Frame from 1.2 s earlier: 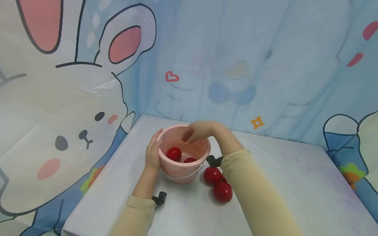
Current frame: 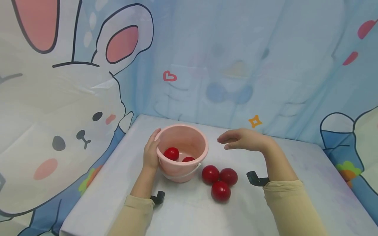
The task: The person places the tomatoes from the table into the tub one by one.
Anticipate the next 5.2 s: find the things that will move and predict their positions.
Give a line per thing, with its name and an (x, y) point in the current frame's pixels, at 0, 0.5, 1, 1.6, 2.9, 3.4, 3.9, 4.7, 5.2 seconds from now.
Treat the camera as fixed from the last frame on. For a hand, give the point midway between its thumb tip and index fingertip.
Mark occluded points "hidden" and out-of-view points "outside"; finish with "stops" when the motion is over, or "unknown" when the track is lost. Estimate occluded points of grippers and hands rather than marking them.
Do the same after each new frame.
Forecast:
red tomato: (228, 177) (228, 177) (228, 177) (229, 177) (232, 169) (232, 162) (230, 152) (222, 140) (211, 137)
right hand: (231, 144) (237, 155) (239, 166) (237, 171) (241, 165) (241, 159) (240, 149) (231, 137) (221, 135)

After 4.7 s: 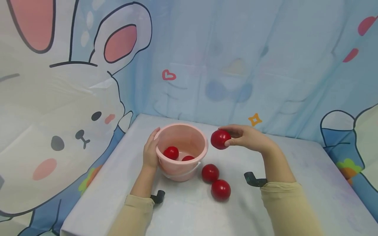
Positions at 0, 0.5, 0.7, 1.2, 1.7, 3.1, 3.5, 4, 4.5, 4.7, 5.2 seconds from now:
red tomato: (221, 139) (210, 136) (205, 136) (196, 133) (188, 135) (186, 149) (186, 151) (183, 155) stops
right hand: (231, 136) (220, 134) (216, 132) (207, 130) (198, 133) (194, 145) (194, 148) (193, 146) (193, 145) (193, 143) (205, 136)

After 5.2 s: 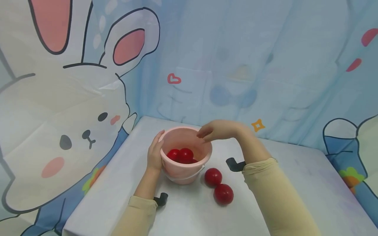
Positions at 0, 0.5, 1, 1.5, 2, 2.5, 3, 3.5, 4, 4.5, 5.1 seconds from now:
red tomato: (213, 177) (213, 177) (213, 177) (213, 177) (214, 177) (214, 177) (214, 176) (217, 167) (222, 157) (224, 146) (217, 139)
right hand: (209, 139) (224, 141) (227, 152) (223, 165) (222, 170) (222, 173) (222, 171) (226, 164) (231, 154) (233, 143) (225, 137)

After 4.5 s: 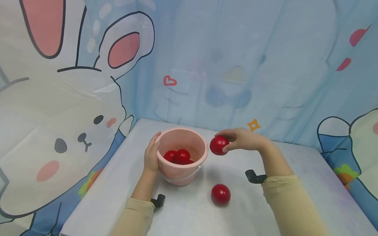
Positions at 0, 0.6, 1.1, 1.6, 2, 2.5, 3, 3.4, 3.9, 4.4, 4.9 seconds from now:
red tomato: (220, 146) (212, 139) (199, 137) (186, 137) (180, 141) (177, 144) (180, 147) (168, 156) stops
right hand: (228, 143) (221, 137) (207, 135) (195, 136) (189, 139) (187, 142) (189, 146) (186, 143) (186, 142) (201, 138) (222, 144)

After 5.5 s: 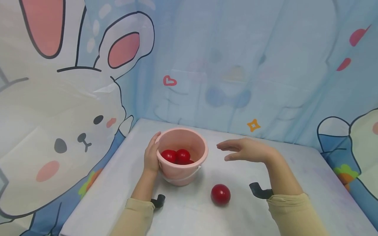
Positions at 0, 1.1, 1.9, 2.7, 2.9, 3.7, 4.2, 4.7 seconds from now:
red tomato: (220, 195) (220, 195) (221, 194) (224, 183) (225, 177) (222, 153) (216, 147) (204, 142)
right hand: (230, 152) (229, 183) (227, 190) (231, 179) (232, 175) (230, 152) (224, 145) (212, 141)

